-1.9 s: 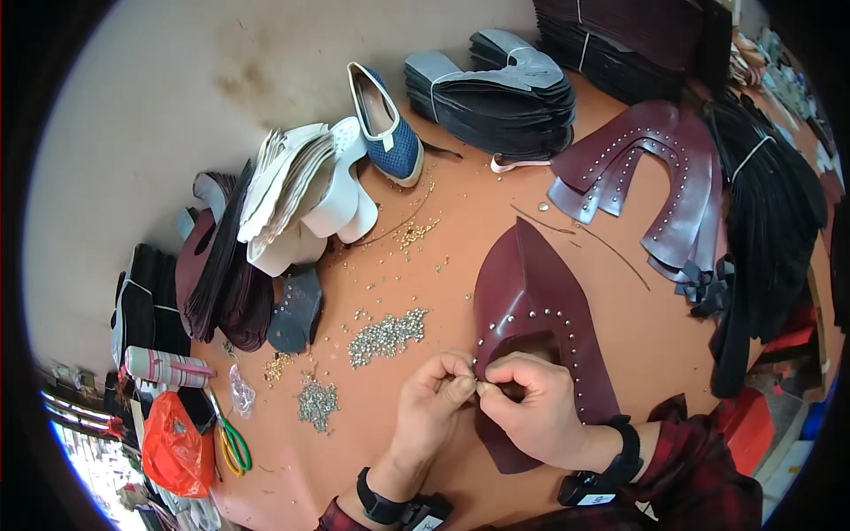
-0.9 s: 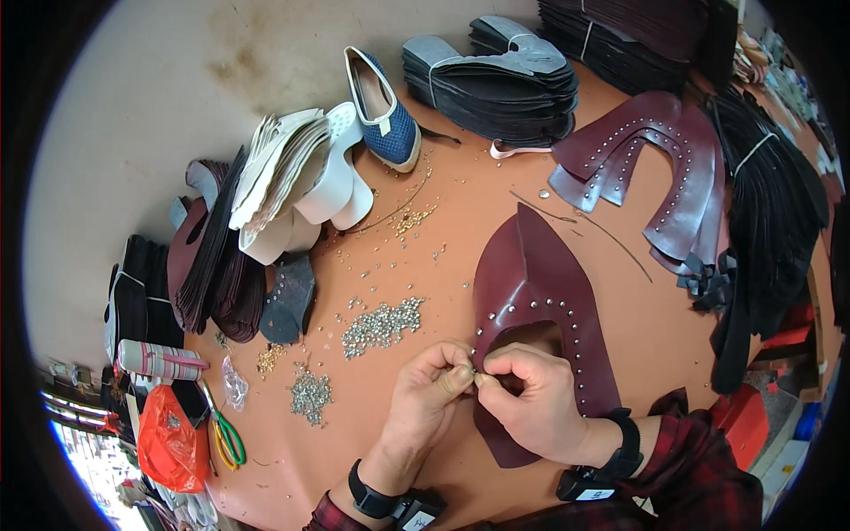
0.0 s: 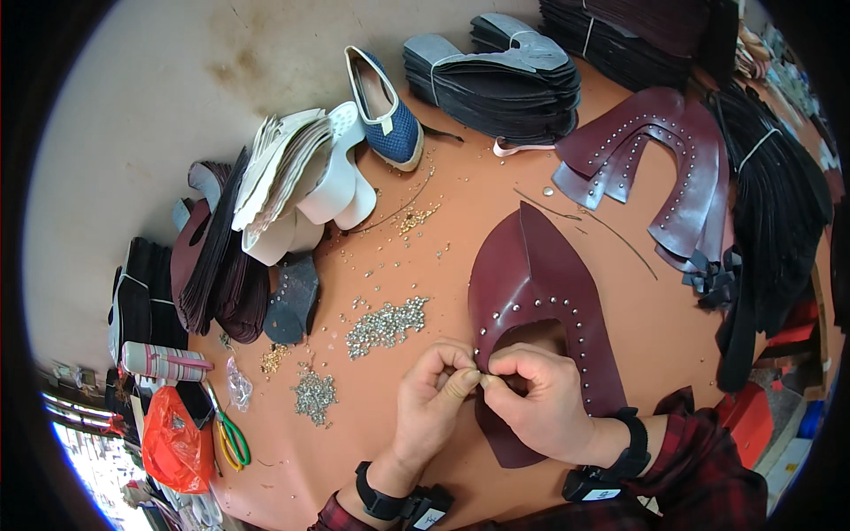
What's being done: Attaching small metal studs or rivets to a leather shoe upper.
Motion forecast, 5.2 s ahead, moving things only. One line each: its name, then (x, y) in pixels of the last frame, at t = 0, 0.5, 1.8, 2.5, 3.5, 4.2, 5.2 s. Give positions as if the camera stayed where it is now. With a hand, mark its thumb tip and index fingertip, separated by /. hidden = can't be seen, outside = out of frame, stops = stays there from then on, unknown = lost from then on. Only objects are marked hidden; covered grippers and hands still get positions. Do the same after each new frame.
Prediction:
burgundy studded leather shoe upper: (534, 288) (523, 290) (525, 275) (524, 274) (524, 275) (537, 277) (537, 276)
left hand: (473, 370)/(470, 367) (481, 363)/(479, 356) (406, 333)/(400, 335) (399, 340)/(408, 343) (463, 370)/(463, 362) stops
right hand: (490, 377)/(493, 370) (488, 379)/(495, 379) (495, 358)/(493, 357) (492, 357)/(486, 353) (487, 361)/(485, 359) (483, 372)/(481, 373) (485, 376)/(482, 373)

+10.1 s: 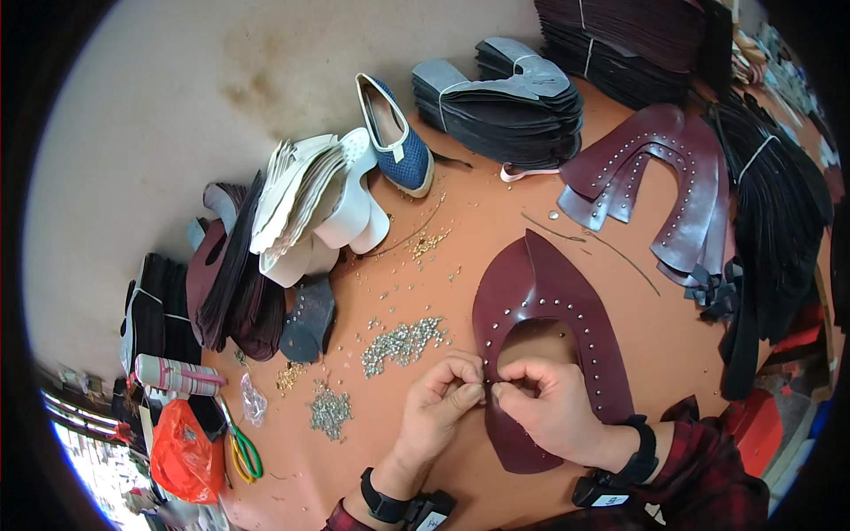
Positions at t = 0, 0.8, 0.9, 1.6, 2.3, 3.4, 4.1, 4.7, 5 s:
left hand: (477, 386)/(475, 382) (404, 356)/(399, 355) (405, 357)/(401, 355) (442, 346)/(439, 339) (436, 341)/(435, 332) (489, 375)/(487, 372) (489, 384)/(483, 380) (485, 383)/(482, 377) (486, 377)/(489, 367)
right hand: (497, 388)/(494, 383) (510, 372)/(504, 374) (513, 368)/(506, 369) (519, 359)/(517, 354) (516, 361)/(515, 356) (502, 374)/(502, 376) (496, 385)/(496, 385) stops

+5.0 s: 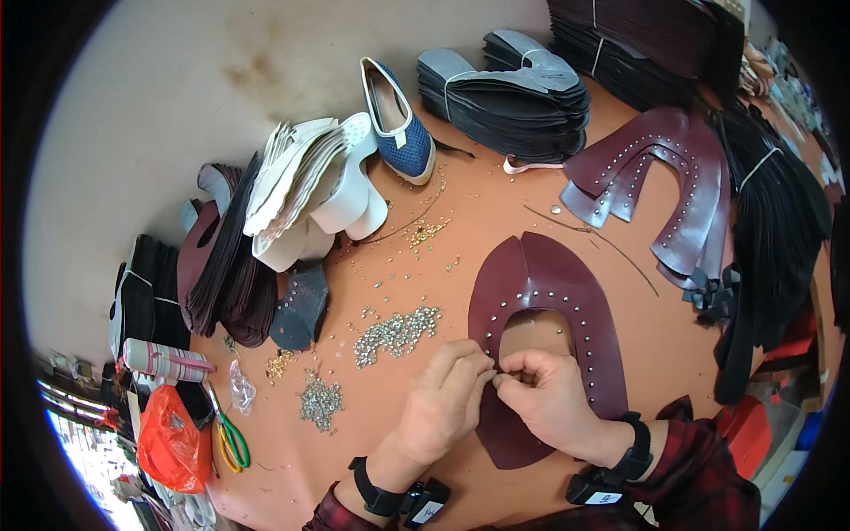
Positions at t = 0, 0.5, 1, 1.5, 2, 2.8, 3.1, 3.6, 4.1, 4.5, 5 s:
burgundy studded leather shoe upper: (538, 287) (545, 284) (545, 285) (550, 286) (550, 284) (557, 285) (563, 287) (565, 288) (573, 287) (556, 285) (572, 287)
left hand: (483, 371)/(487, 360) (482, 368)/(479, 367) (482, 374)/(479, 370) (482, 377)/(481, 375) (481, 377)/(477, 375) (483, 380)/(480, 376) (483, 379)/(480, 376) (483, 379)/(479, 375) (485, 373)/(481, 366) (486, 376)/(481, 375) (485, 372)/(481, 364)

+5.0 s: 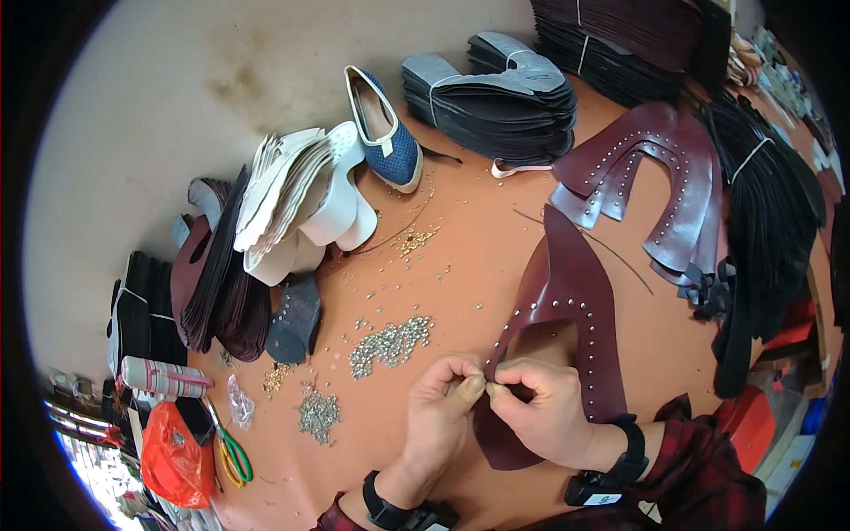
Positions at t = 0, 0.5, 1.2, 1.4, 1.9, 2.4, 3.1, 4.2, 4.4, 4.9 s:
burgundy studded leather shoe upper: (563, 291) (551, 287) (556, 285) (553, 286) (558, 292) (542, 288) (543, 286) (535, 290) (524, 293) (514, 294)
left hand: (479, 379)/(475, 371) (481, 377)/(475, 373) (480, 377)/(474, 372) (476, 376)/(475, 372) (477, 379)/(474, 376) (476, 376)/(473, 371) (476, 380)/(474, 377) (479, 375)/(474, 372) (457, 364)/(450, 362) (376, 361)/(380, 355)
right hand: (497, 386)/(498, 381) (492, 386)/(490, 385) (492, 384)/(490, 383) (492, 387)/(488, 385) (497, 389)/(499, 383) (490, 384)/(484, 382) (491, 382)/(489, 381) (492, 384)/(493, 379) (497, 376)/(499, 375) (505, 360)/(505, 360)

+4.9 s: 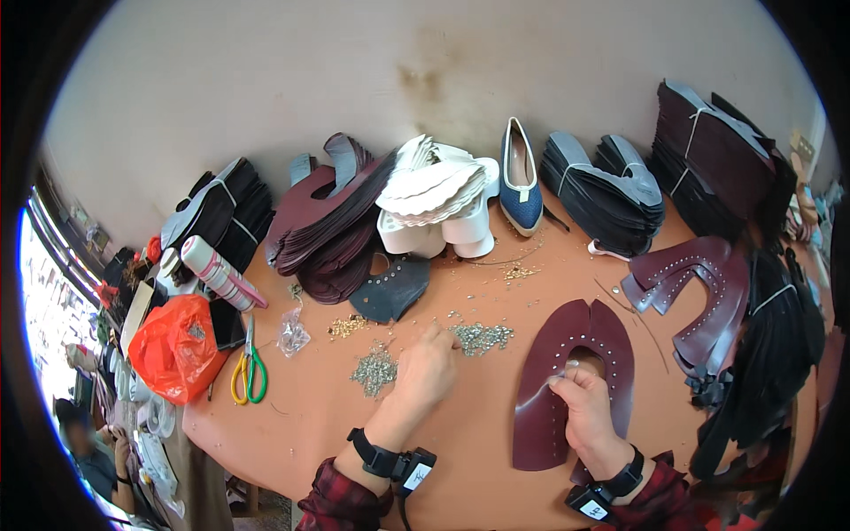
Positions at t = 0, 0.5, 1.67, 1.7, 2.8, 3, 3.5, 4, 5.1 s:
burgundy studded leather shoe upper: (579, 335) (582, 334) (580, 334) (581, 332) (586, 332) (565, 328) (563, 348) (562, 346) (569, 353)
left hand: (450, 348)/(453, 345) (464, 350)/(466, 344) (463, 317)/(465, 312) (464, 315)/(464, 310) (472, 312)/(466, 311) (470, 339)/(470, 333) (517, 344)/(518, 334) (527, 339)/(524, 340) (526, 335)/(519, 332)
right hand: (553, 381)/(553, 381) (557, 374)/(560, 377) (556, 376)/(562, 384) (556, 376)/(562, 384) (557, 383)/(558, 382) (550, 376)/(550, 375) (574, 359)/(567, 353) (574, 358)/(568, 348) (577, 366)/(570, 359)

